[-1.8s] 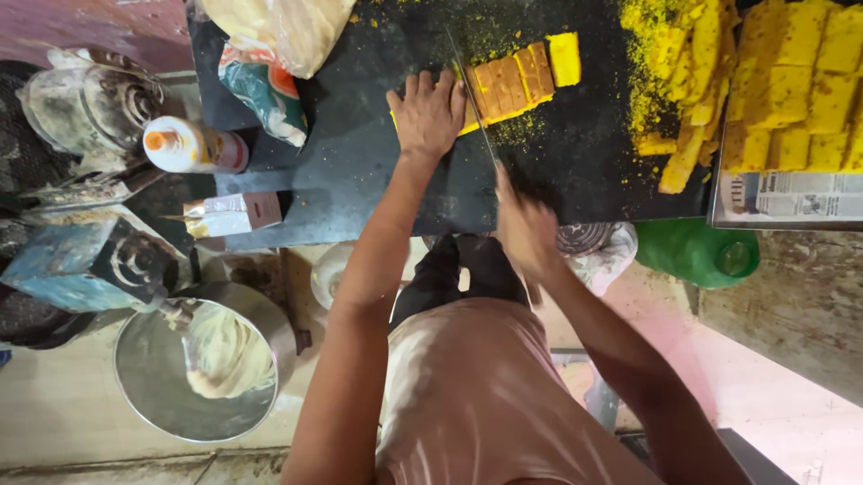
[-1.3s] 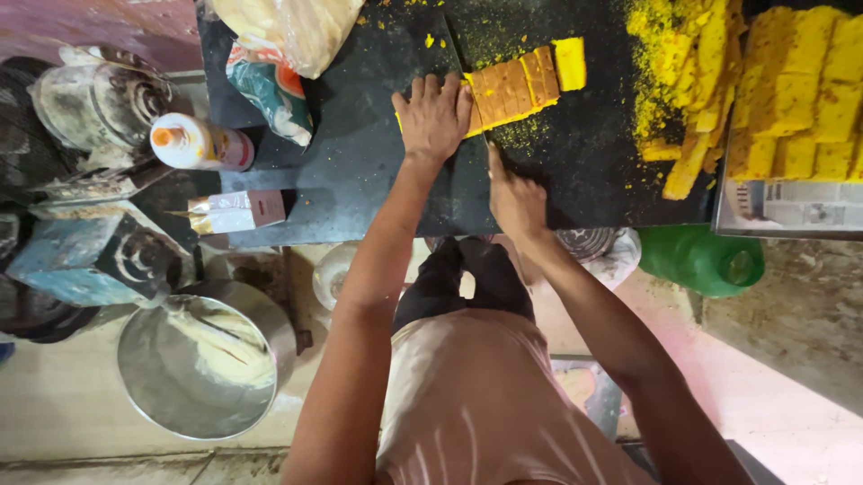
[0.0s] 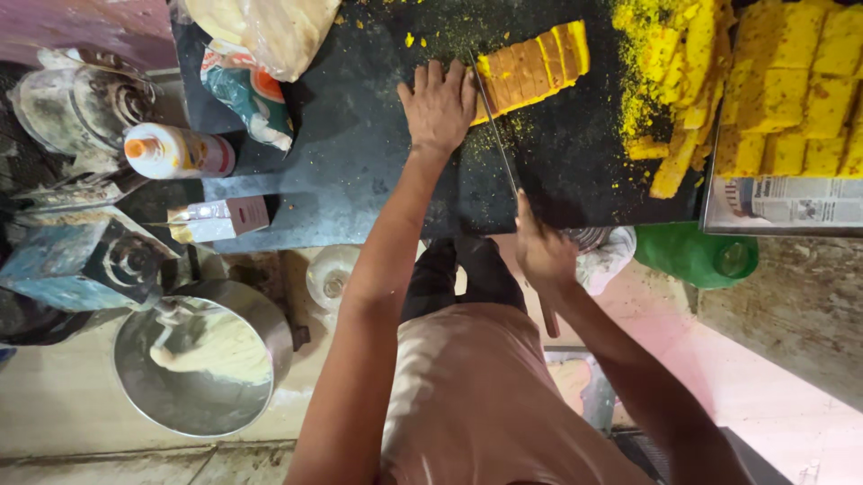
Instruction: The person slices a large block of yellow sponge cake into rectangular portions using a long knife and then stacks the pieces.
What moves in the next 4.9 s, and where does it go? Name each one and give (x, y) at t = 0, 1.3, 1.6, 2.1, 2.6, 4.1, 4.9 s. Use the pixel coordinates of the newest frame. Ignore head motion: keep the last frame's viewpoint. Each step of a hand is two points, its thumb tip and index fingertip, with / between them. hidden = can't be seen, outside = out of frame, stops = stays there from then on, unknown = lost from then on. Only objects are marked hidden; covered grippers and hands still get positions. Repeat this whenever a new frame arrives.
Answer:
long knife with wooden handle: (515, 186) (480, 125) (500, 185) (483, 141) (469, 128) (463, 128) (468, 156)
left hand: (468, 78)/(457, 66) (454, 80)/(440, 70) (456, 80)/(444, 74) (456, 83)/(443, 77) (446, 82)/(440, 78) (442, 95)/(424, 76) (441, 99)/(425, 80)
right hand: (512, 201)/(515, 168) (484, 166)/(488, 130) (494, 201)/(499, 161) (491, 192)/(494, 158) (474, 170)/(478, 134) (465, 168)/(469, 126) (473, 191)/(474, 156)

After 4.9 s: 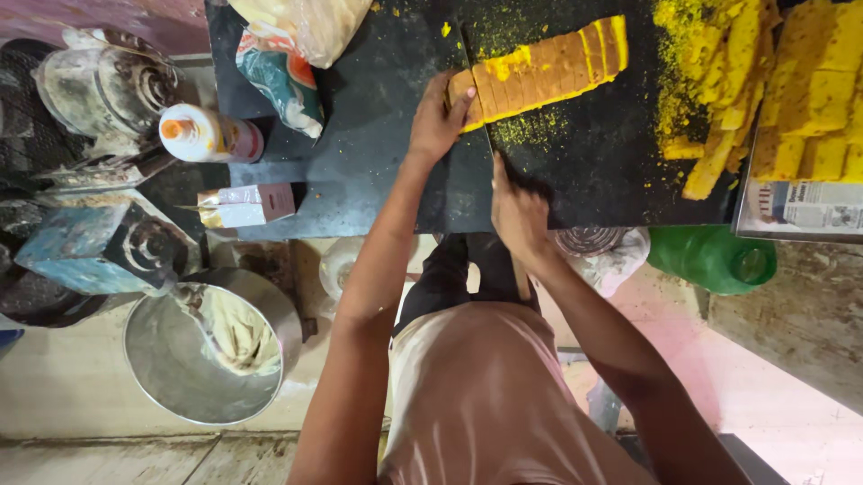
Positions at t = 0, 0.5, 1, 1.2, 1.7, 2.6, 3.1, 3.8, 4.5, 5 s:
long knife with wooden handle: (494, 151) (478, 125) (496, 167) (479, 125) (506, 121) (608, 99) stops
stack of yellow cake slices: (462, 100) (462, 100) (462, 100) (462, 100) (486, 98) (461, 138) (700, 178) (809, 202) outside outside
left hand: (471, 91)/(455, 72) (459, 91)/(450, 78) (461, 96)/(449, 79) (466, 96)/(449, 75) (489, 104)/(455, 71) (434, 132)/(449, 113) (675, 182)/(678, 149) (797, 202)/(789, 173) (756, 237)/(756, 218) (698, 213)/(694, 198)
right hand: (499, 186)/(503, 151) (482, 167)/(487, 130) (500, 201)/(502, 156) (491, 176)/(494, 137) (524, 167)/(537, 129) (860, 210)/outside outside outside outside outside

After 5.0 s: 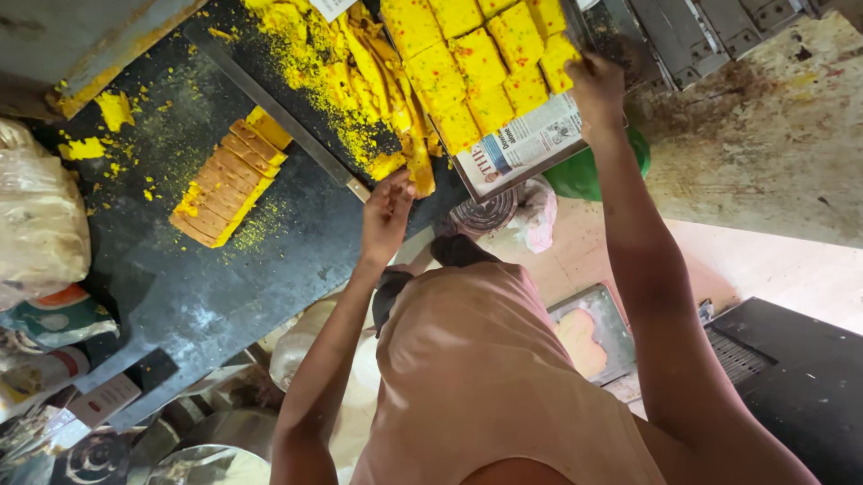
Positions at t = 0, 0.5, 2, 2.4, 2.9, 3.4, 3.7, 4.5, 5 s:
stack of yellow cake slices: (252, 151) (252, 151) (558, 67) (553, 10) (524, 24) (481, 44) stops
stack of yellow cake slices: (235, 175) (235, 175) (235, 175) (235, 175) (235, 175) (212, 166) (259, 126) (457, 165) (496, 149)
left hand: (411, 190)/(408, 176) (413, 186)/(410, 172) (275, 221)/(266, 201) (290, 223)/(269, 206) (272, 233)/(246, 218) (187, 278)/(159, 270) (195, 281)/(164, 271) (210, 263)/(160, 252) (214, 243)/(166, 237)
right hand: (570, 64)/(568, 63) (577, 50)/(586, 37) (573, 58)/(574, 37) outside outside (202, 182)/(199, 122) (262, 129)/(262, 100) (444, 168)/(460, 166) (191, 205)/(204, 159)

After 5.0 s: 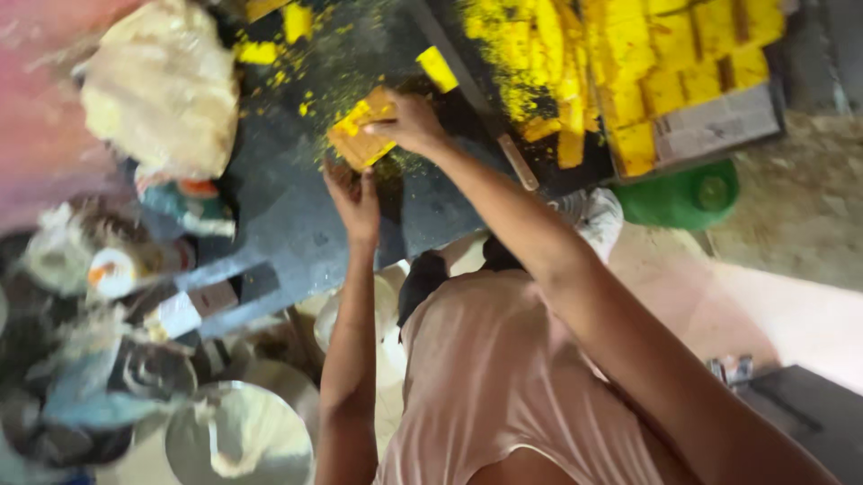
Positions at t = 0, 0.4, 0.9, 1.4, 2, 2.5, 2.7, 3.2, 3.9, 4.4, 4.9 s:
long knife with wooden handle: (475, 94) (475, 94) (475, 94) (475, 94) (475, 94) (475, 94) (475, 94) (475, 94) (456, 83) (332, 197) (443, 148)
thin yellow cake end slice: (437, 69) (437, 69) (437, 69) (437, 69) (437, 69) (437, 69) (437, 69) (437, 69) (437, 69) (437, 69) (453, 83)
stack of yellow cake slices: (378, 117) (491, 97) (661, 139) (687, 128) stops
stack of yellow cake slices: (359, 136) (388, 125) (360, 130) (500, 165) (760, 108) (734, 110) (724, 110) (703, 112) (703, 112) hidden hidden
stack of yellow cake slices: (347, 148) (374, 140) (348, 139) (491, 179) (579, 188) (688, 172) (799, 112) (745, 97) (745, 97) hidden hidden
left hand: (367, 173)/(325, 158) (406, 143)/(341, 135) (380, 142)/(312, 135) (481, 165)/(477, 118) (580, 196)/(585, 166) (700, 168)/(706, 83) (740, 125)/(728, 46) (384, 208)/(345, 189) (314, 234)/(278, 219) (284, 239)/(253, 228) (196, 126)/(167, 133)
right hand: (362, 131)/(378, 91) (515, 101)/(518, 71) (677, 129)/(680, 117) (504, 196)/(463, 140) (726, 130)/(779, 87) (708, 180)/(720, 145) (800, 119)/(794, 121) (756, 94)/(782, 78) (457, 91)/(456, 66) (348, 213)/(340, 191) (440, 163)/(440, 123)

